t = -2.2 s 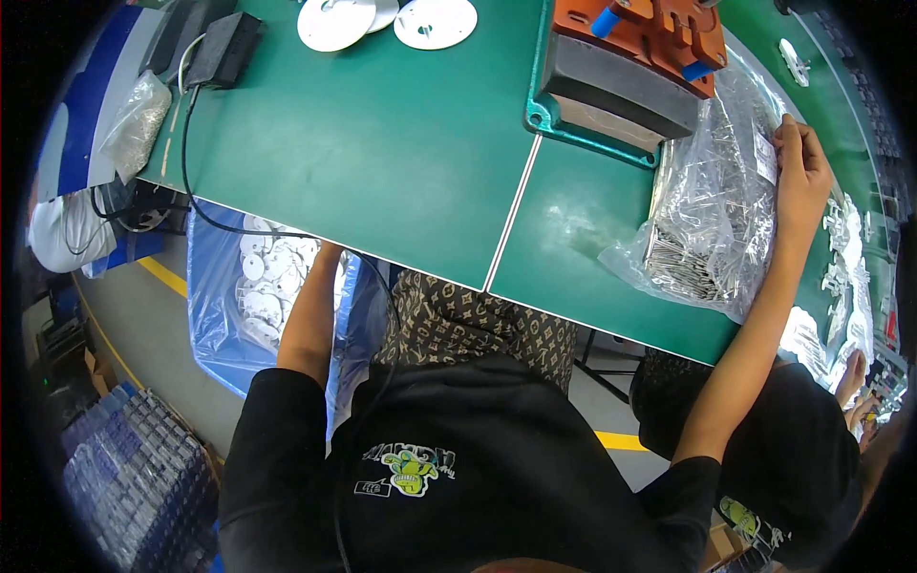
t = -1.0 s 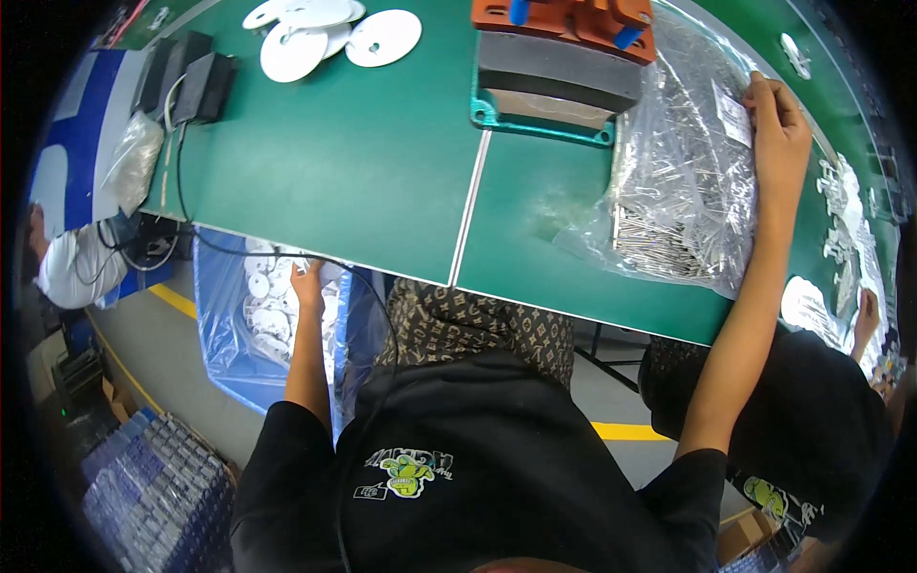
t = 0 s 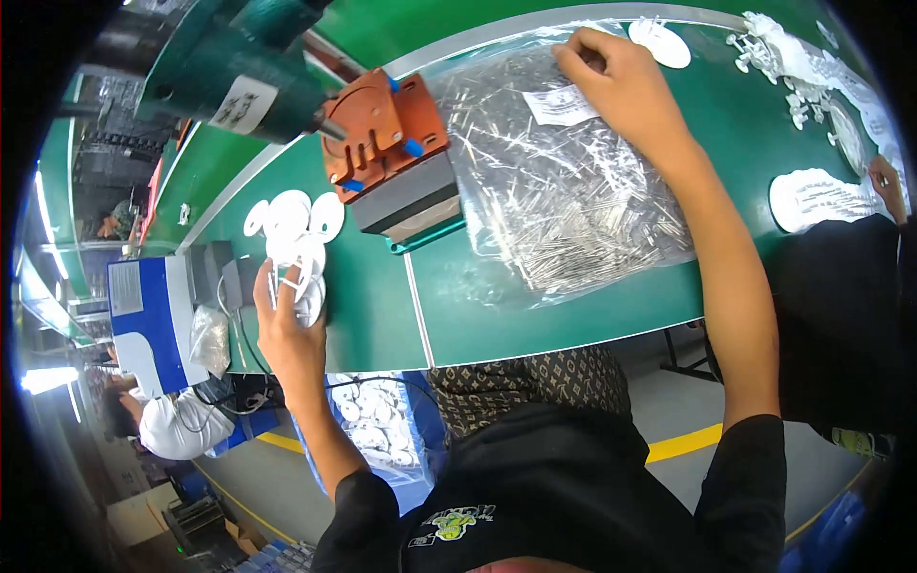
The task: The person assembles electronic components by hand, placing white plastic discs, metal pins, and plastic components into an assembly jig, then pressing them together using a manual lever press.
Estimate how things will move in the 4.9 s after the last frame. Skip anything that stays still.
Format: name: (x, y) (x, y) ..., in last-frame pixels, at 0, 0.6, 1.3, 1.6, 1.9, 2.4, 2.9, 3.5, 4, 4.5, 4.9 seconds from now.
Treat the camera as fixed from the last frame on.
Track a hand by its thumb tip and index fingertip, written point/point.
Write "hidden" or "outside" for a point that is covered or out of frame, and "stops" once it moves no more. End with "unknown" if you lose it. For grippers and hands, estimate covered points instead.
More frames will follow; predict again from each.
handful of white plastic discs: (299, 291) (312, 265) (305, 248) (308, 242) (312, 257) stops
handful of white plastic discs: hidden hidden hidden hidden hidden hidden hidden hidden (414, 423) (269, 441) (249, 252)
left hand: (316, 300)/(296, 267) (298, 254)/(284, 229) (308, 261)/(285, 238) (320, 255)/(264, 228) (255, 339)/(220, 329) (391, 411)/(380, 405) (431, 416)/(421, 405) (440, 410)/(428, 405) (415, 424)/(405, 420) (261, 433)/(250, 433) (236, 268)/(229, 226)
right hand: (566, 57)/(578, 64) (559, 61)/(573, 73) (566, 61)/(579, 67) (558, 60)/(570, 65) (558, 61)/(572, 70) (560, 57)/(574, 62) (590, 61)/(602, 80) (589, 43)/(602, 58) (599, 40)/(615, 57) (602, 41)/(619, 53) (575, 55)/(591, 66)

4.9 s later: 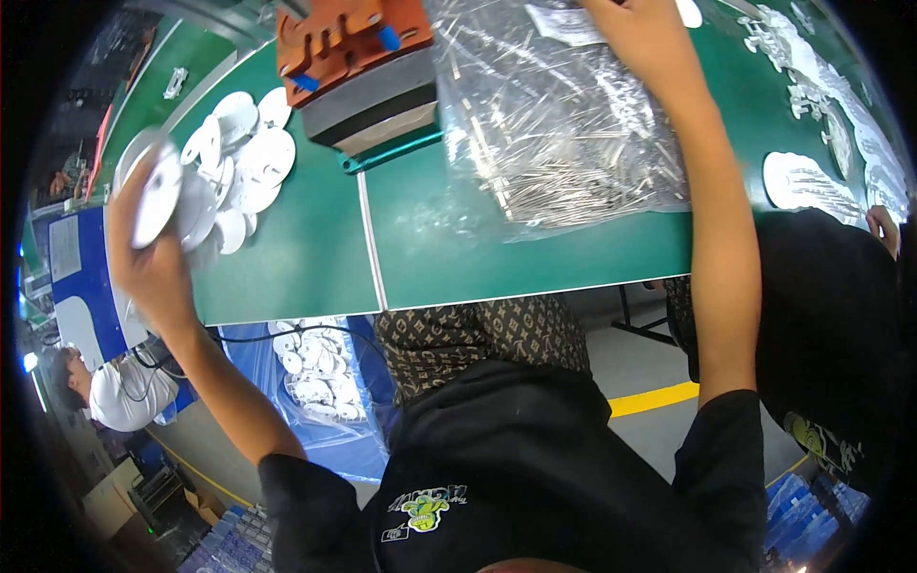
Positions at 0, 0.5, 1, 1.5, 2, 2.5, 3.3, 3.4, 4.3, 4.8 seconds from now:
white plastic disc with pegs: hidden (210, 142) (194, 147) (261, 235) (369, 218) (306, 198) (349, 193) (357, 181) (400, 162) (404, 156)
thin metal pin: hidden hidden hidden hidden hidden hidden hidden hidden (452, 61) (429, 118)
left hand: (153, 219)/(143, 169) (213, 147)/(220, 112) (195, 158)/(202, 123) (286, 217)/(261, 203) (396, 231)/(359, 167) (287, 203)/(283, 147) (342, 180)/(330, 155) (344, 170)/(332, 149) (414, 145)/(416, 113) (421, 144)/(426, 110)
right hand: outside outside/(547, 3) outside outside outside (504, 217)/(511, 217) (482, 209)/(497, 200) (483, 210)/(497, 201) (483, 41)/(480, 31) (449, 130)/(447, 97)

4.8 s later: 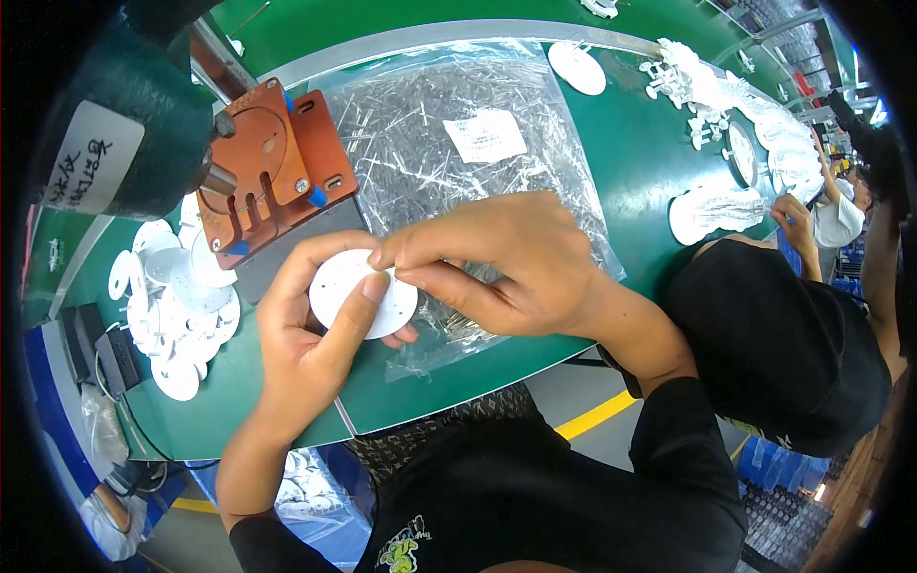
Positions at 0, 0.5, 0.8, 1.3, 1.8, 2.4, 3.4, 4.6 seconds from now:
white plastic disc with pegs: (362, 294) (365, 290) (366, 296) (335, 261) (251, 184) (261, 149) (245, 136) (591, 73)
left hand: (378, 282)/(373, 242) (396, 308)/(376, 234) (378, 317)/(286, 188) (380, 335)/(343, 290) (277, 243)/(252, 200) (316, 189)/(258, 121) (251, 186)/(206, 148) (193, 214)/(185, 196)
right hand: (409, 275)/(408, 251) (421, 302)/(410, 275) (412, 283)/(404, 246) (402, 325)/(391, 251) (432, 228)/(407, 213) unknown

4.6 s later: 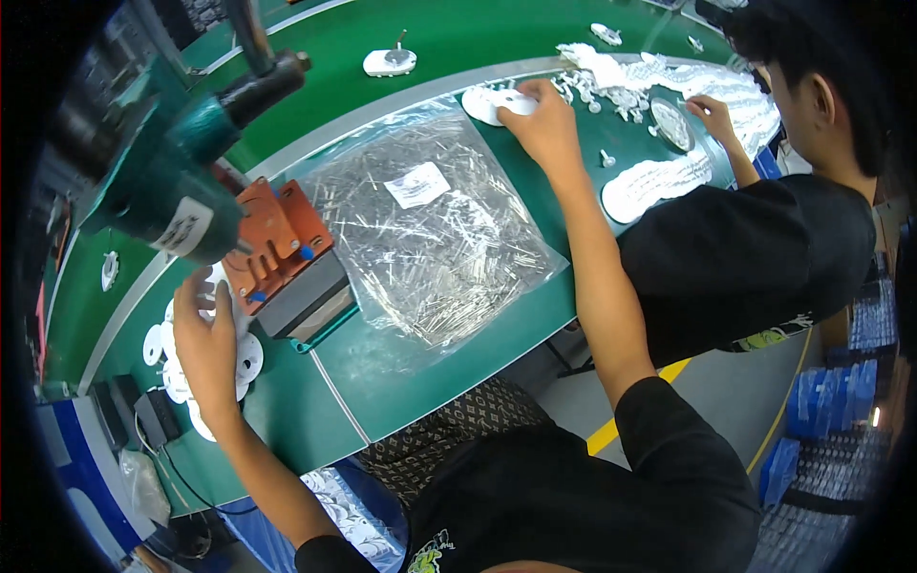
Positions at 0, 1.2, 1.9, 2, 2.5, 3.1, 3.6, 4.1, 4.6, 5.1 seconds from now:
white plastic disc with pegs: hidden (238, 331) (224, 352) (300, 364) (357, 310) (361, 320) (323, 328) (351, 293) (362, 301) (258, 238)
thin metal pin: hidden hidden (407, 203) (394, 198) (364, 279) hidden hidden hidden hidden hidden
left hand: (216, 286)/(206, 274) (256, 336)/(233, 288) (174, 328)/(207, 324) (249, 324)/(285, 338) (347, 295)/(353, 284) (350, 303)/(355, 285) (305, 310)/(311, 285) (341, 327)/(320, 290) (364, 347)/(354, 308) (278, 286)/(253, 253)
right hand: (501, 108)/(526, 89) (424, 320)/(423, 312) (412, 179)/(395, 180) (412, 171)/(396, 172) (381, 280)/(375, 263) (383, 301)/(380, 283) (398, 335)/(367, 330) (368, 280)/(349, 257) (373, 264)/(353, 261) (370, 262)/(356, 267)

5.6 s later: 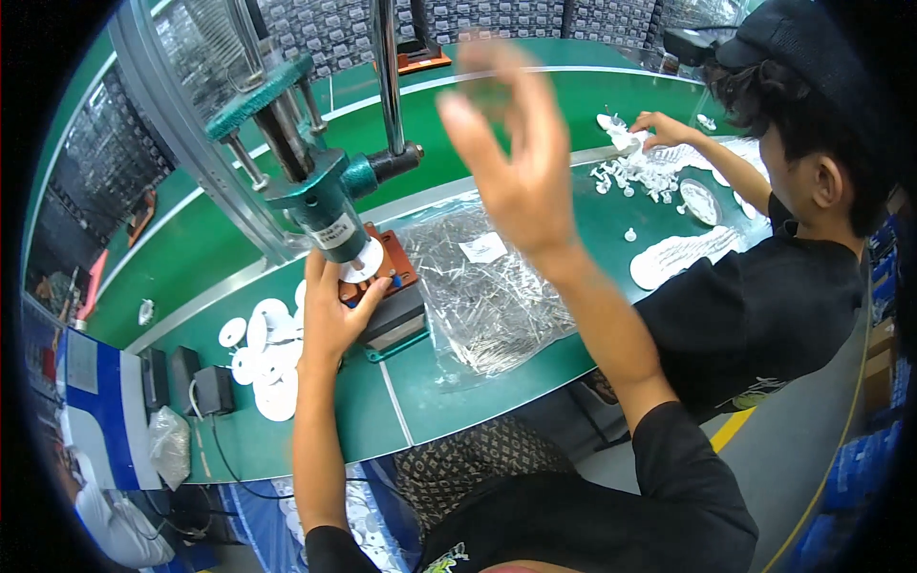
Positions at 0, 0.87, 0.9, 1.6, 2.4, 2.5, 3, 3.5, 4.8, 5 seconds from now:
white plastic disc with pegs: (358, 259) (359, 254) (368, 251) (367, 261) (465, 208) (534, 165) (549, 193) hidden (545, 194) (545, 194)
white plastic disc with pegs: hidden hidden hidden hidden hidden hidden hidden hidden (298, 321) (379, 345)
press lever with red knob: (387, 64) (440, 89) (430, 68) (336, 86) stops
left hand: (378, 284)/(348, 249) (361, 289)/(343, 257) (365, 287)/(347, 256) (374, 298)/(355, 261) (315, 323)/(324, 313) (278, 293)/(274, 277) (303, 318)/(299, 298) (306, 309)/(303, 305) (302, 302)/(282, 287) (391, 345)/(385, 307)
right hand: (444, 111)/(450, 84) (471, 191)/(472, 49) (455, 104)/outside (474, 231)/(468, 203) (464, 238)/(487, 180) (519, 183)/(550, 147) (544, 208)/(566, 186) (506, 195)/(511, 178) (467, 242)/(457, 251) (455, 250)/(445, 259)

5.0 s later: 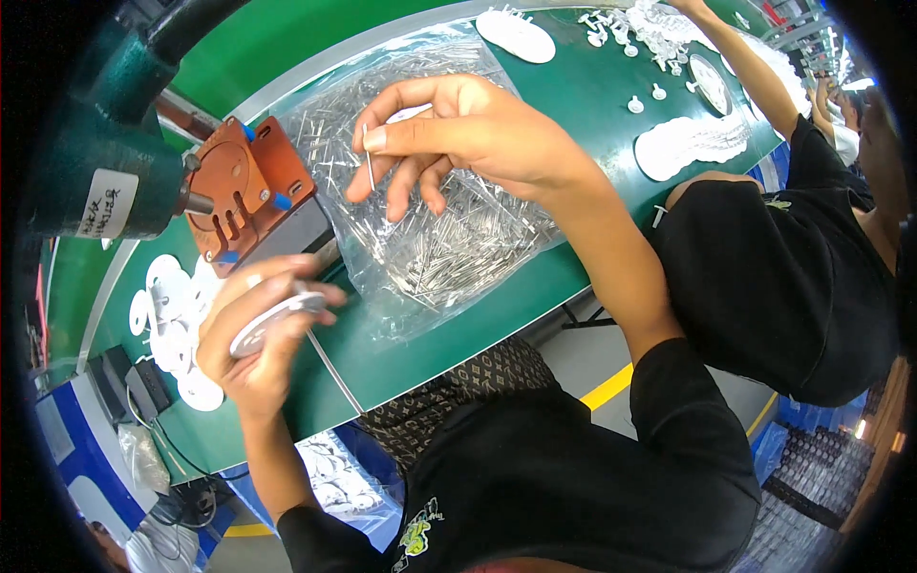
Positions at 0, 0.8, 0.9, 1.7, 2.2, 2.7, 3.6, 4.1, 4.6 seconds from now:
white plastic disc with pegs: (277, 324) (311, 280) (311, 281) (310, 276) (300, 321) (311, 331) (338, 208) (244, 196) (236, 171)
thin metal pin: (368, 159) (336, 253) hidden hidden hidden hidden hidden hidden hidden
left hand: (296, 314)/(271, 261) (312, 254)/(317, 220) (310, 255)/(318, 222) (308, 252)/(313, 219) (243, 245)/(317, 241) (236, 237)/(345, 264) (306, 223)/(385, 274) (327, 210)/(398, 263) (348, 217)/(404, 260)
right hand: (375, 138)/(363, 151) (357, 250)/(341, 236) (356, 249)/(340, 243) (364, 247)/(347, 238) (354, 324)/(306, 320) (367, 345)/(331, 359) (384, 203)/(343, 191) (316, 228)/(248, 216) (305, 217)/(230, 191)

